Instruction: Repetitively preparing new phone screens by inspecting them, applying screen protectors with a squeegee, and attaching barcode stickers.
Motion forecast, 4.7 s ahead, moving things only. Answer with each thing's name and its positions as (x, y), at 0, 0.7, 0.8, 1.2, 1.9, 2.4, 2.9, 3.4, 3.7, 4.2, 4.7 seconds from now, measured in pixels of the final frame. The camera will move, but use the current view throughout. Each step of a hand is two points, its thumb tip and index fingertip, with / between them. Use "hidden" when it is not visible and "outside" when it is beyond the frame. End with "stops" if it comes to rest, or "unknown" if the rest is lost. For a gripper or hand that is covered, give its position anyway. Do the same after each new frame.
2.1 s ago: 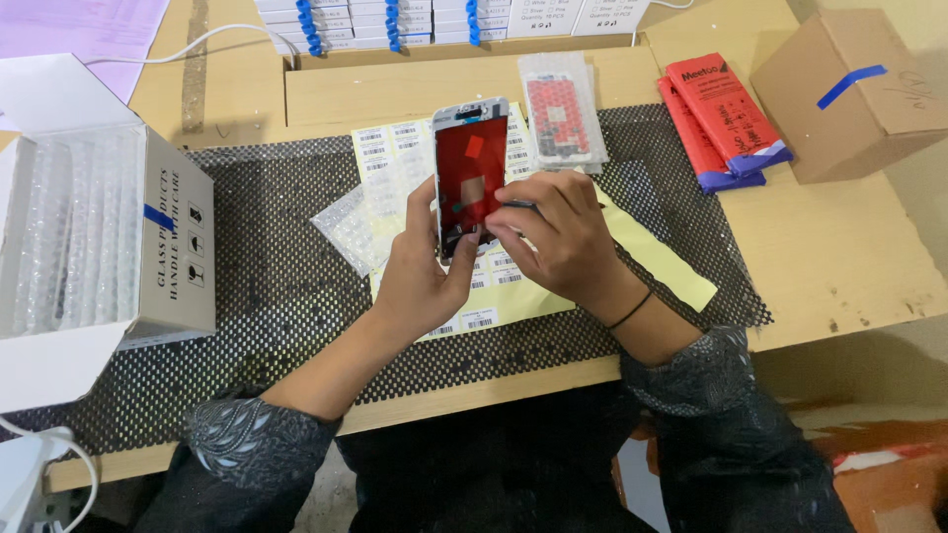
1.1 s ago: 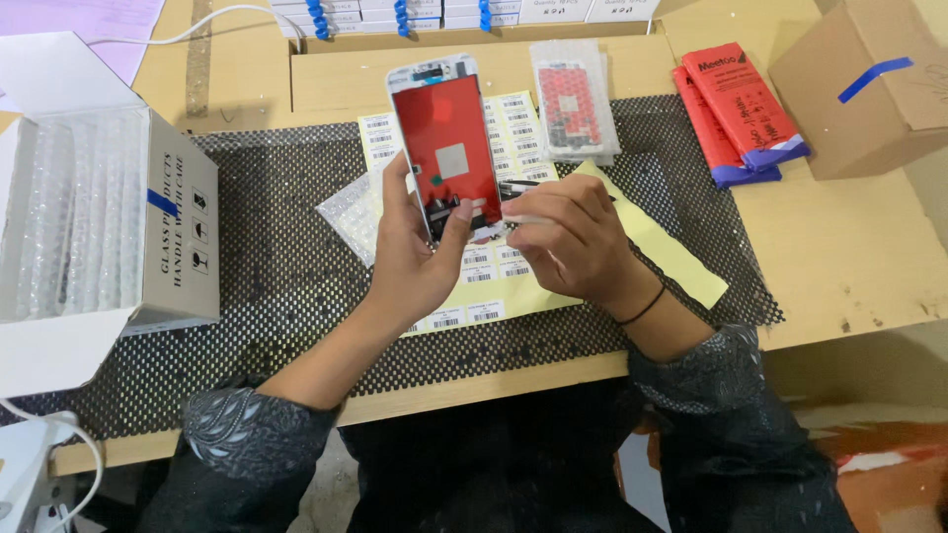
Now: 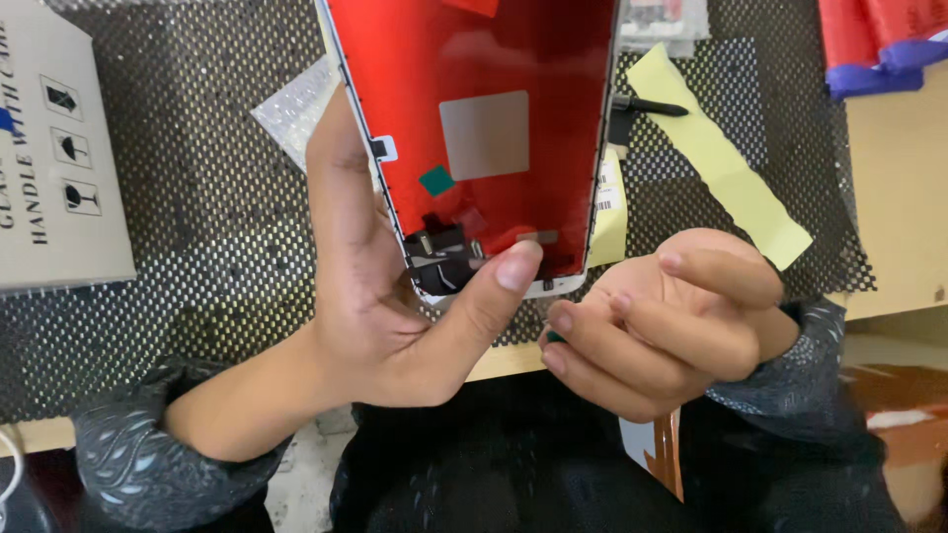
phone screen with red backing and white frame: (480, 92) (481, 96) (475, 83) (481, 89) (482, 96) (473, 89) (470, 78) (542, 118) (629, 72) (658, 75) (675, 122)
left hand: (517, 251)/(396, 75) (510, 238)/(400, 68) (505, 228)/(390, 61) (503, 233)/(395, 55) (507, 241)/(381, 66) (501, 230)/(386, 54) (488, 229)/(388, 52) (546, 288)/(500, 83) (479, 246)/(480, 100) (541, 231)/(470, 275) (564, 277)/(563, 299)
right hand: (571, 358)/(552, 352) (539, 316)/(524, 345) (535, 309)/(521, 339) (535, 304)/(519, 331) (536, 320)/(524, 339) (535, 316)/(522, 337) (526, 323)/(546, 343) (588, 195)/(558, 180) (639, 157)/(640, 181) (654, 167)/(648, 185) (669, 201)/(655, 206)

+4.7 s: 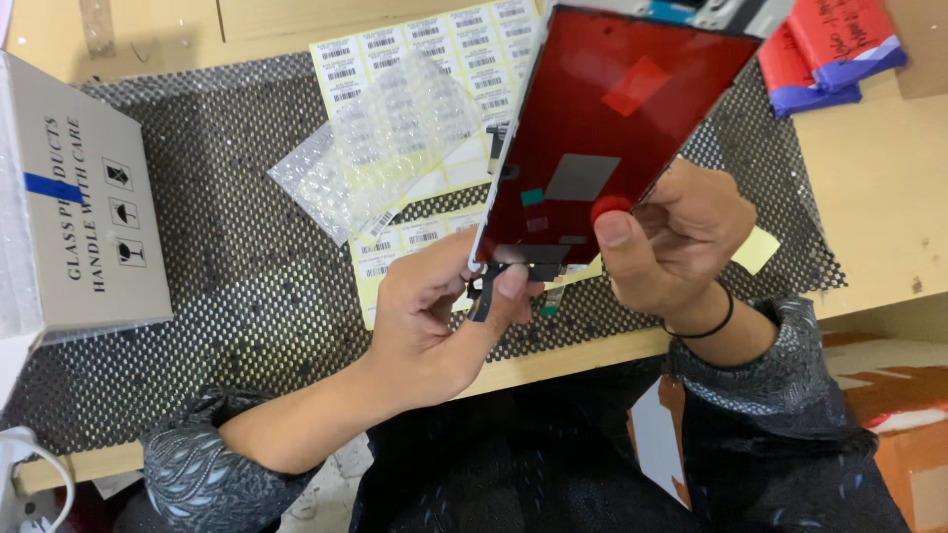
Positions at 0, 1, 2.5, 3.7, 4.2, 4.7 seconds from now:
phone screen with red backing and white frame: (600, 145) (542, 110) (582, 120) (643, 70) (643, 57) (656, 49)
left hand: (514, 277)/(524, 299) (499, 248)/(509, 221) (499, 253)/(518, 216) (490, 246)/(489, 210) (494, 242)/(463, 189) (506, 238)/(518, 248)
right hand: (609, 210)/(605, 217) (556, 190)/(552, 180) (575, 208)/(604, 220) (641, 156)/(631, 175) (647, 144)/(633, 153) (661, 135)/(665, 180)

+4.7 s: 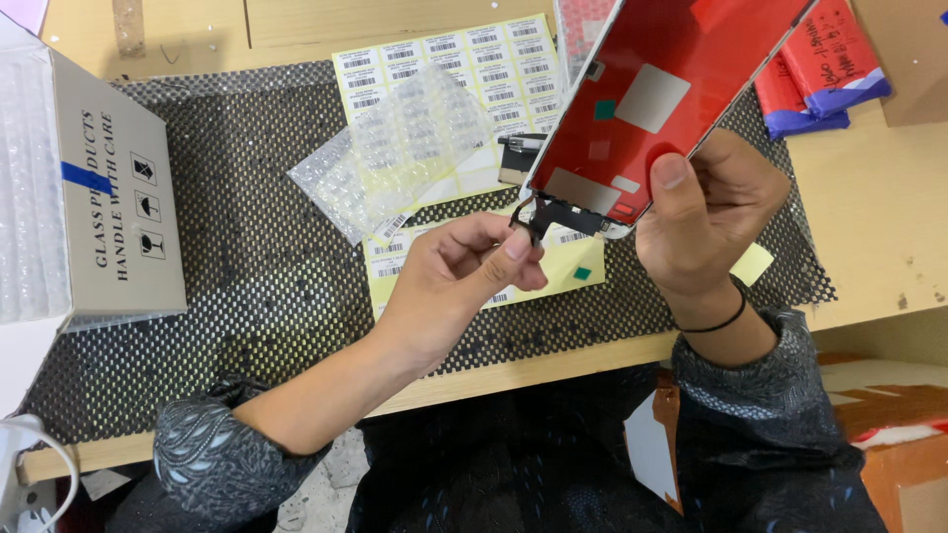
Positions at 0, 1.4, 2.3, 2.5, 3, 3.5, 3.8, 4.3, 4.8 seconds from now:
phone screen with red backing and white frame: (667, 74) (666, 75) (665, 75) (663, 75) (575, 106) (511, 138) (503, 139) (501, 148) (505, 152)
left hand: (521, 244)/(531, 254) (512, 248)/(512, 249) (513, 254)/(514, 251) (514, 256)/(511, 254) (519, 261)/(465, 199) (493, 222)/(471, 166) (493, 221)/(468, 167) (498, 223)/(481, 193) (486, 222)/(483, 189)
right hand: (669, 152)/(671, 195) (672, 154)/(664, 189) (673, 153)/(670, 193) (670, 150)/(665, 188) (615, 157)/(597, 189) (570, 188)/(527, 167) (528, 224)/(520, 174) (533, 219)/(517, 179) (534, 211)/(514, 179)

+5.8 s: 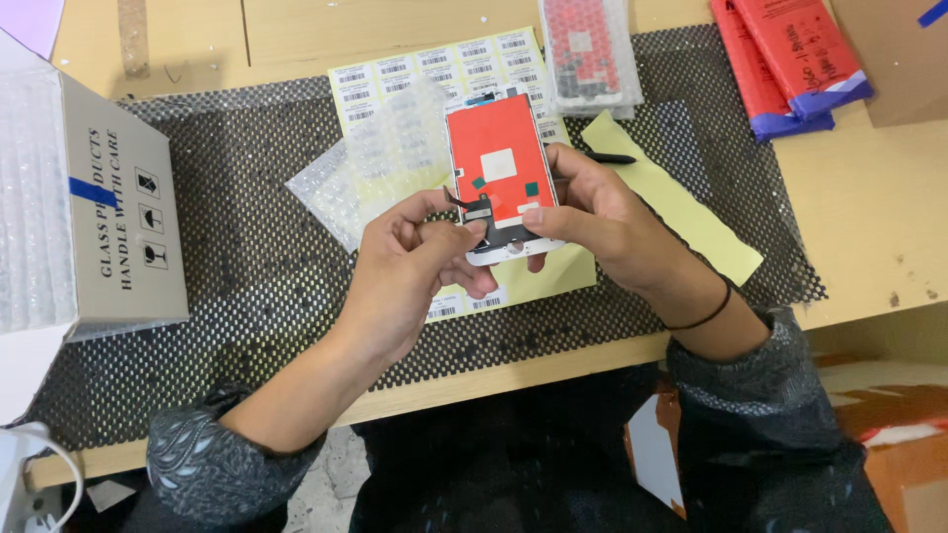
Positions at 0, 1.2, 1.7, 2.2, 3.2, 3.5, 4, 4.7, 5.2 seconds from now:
phone screen with red backing and white frame: (496, 160) (515, 124) (521, 123) (540, 138) (545, 111) (578, 95) (580, 86) (574, 86) (585, 78)
left hand: (482, 229)/(479, 212) (473, 232)/(475, 164) (487, 260)/(467, 163) (494, 253)/(493, 191) (481, 251)/(476, 178) (495, 251)/(476, 205) (493, 264)/(491, 219) (504, 254)/(485, 252) (469, 246)/(477, 251)
right hand: (526, 219)/(504, 178) (525, 230)/(519, 143) (518, 242)/(536, 157) (527, 247)/(557, 148) (530, 240)/(558, 138) (543, 223)/(594, 125) (547, 214)/(592, 127) (543, 217)/(590, 132) (552, 211)/(595, 120)

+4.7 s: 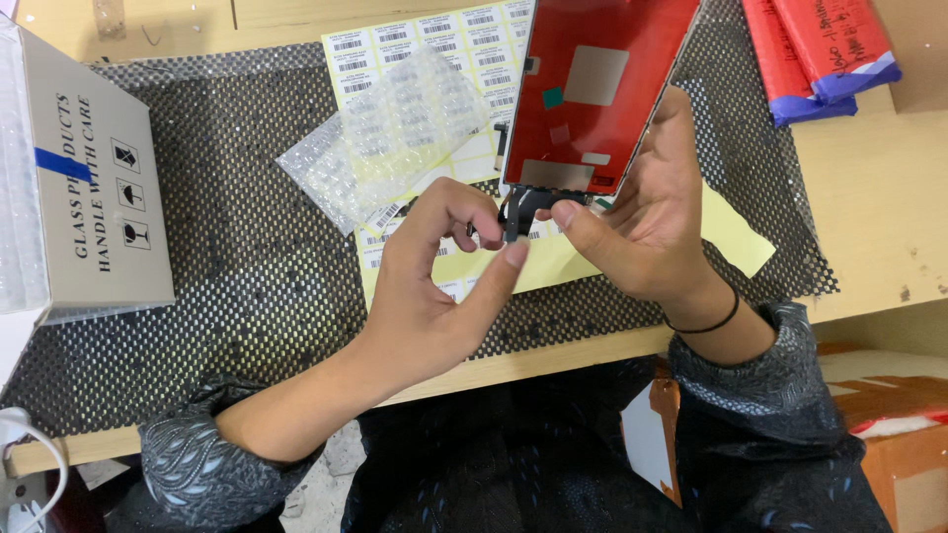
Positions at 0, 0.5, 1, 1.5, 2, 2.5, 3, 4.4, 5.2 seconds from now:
phone screen with red backing and white frame: (598, 56) (611, 47) (584, 48) (513, 104) (506, 115) (504, 113) (503, 115) (500, 125) (500, 126)
left hand: (513, 243)/(493, 241) (476, 234)/(484, 239) (494, 262)/(493, 241) (497, 234)/(494, 218) (516, 234)/(507, 197) (493, 223)/(503, 198) (501, 231)/(504, 180) (501, 227)/(484, 206) (504, 226)/(484, 209)
right hand: (556, 203)/(612, 110) (567, 196)/(617, 97) (564, 198)/(595, 88) (546, 237)/(536, 119) (538, 231)/(533, 132) (537, 221)/(529, 133) (539, 221)/(527, 131) (537, 224)/(522, 140) (536, 224)/(520, 147)

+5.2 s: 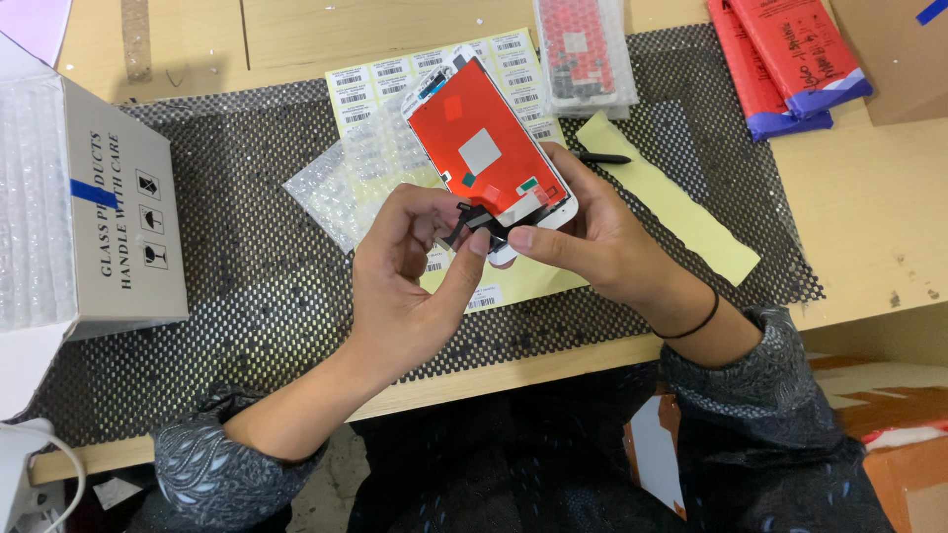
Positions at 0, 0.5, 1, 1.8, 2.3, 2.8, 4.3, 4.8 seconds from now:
phone screen with red backing and white frame: (477, 147) (477, 145) (475, 143) (463, 145) (484, 152) (483, 153) (480, 146) (505, 129)
left hand: (482, 236)/(464, 221) (480, 235)/(476, 200) (480, 237)/(469, 200) (479, 234)/(481, 222) (486, 244)/(494, 243) (482, 239)/(483, 229) (481, 240)/(474, 230) (488, 272)/(509, 283)
right hand: (513, 235)/(499, 165) (513, 234)/(498, 162) (514, 230)/(494, 166) (540, 189)/(489, 190) (556, 203)/(515, 138) (515, 241)/(494, 172) (508, 257)/(501, 171) (522, 244)/(517, 150)

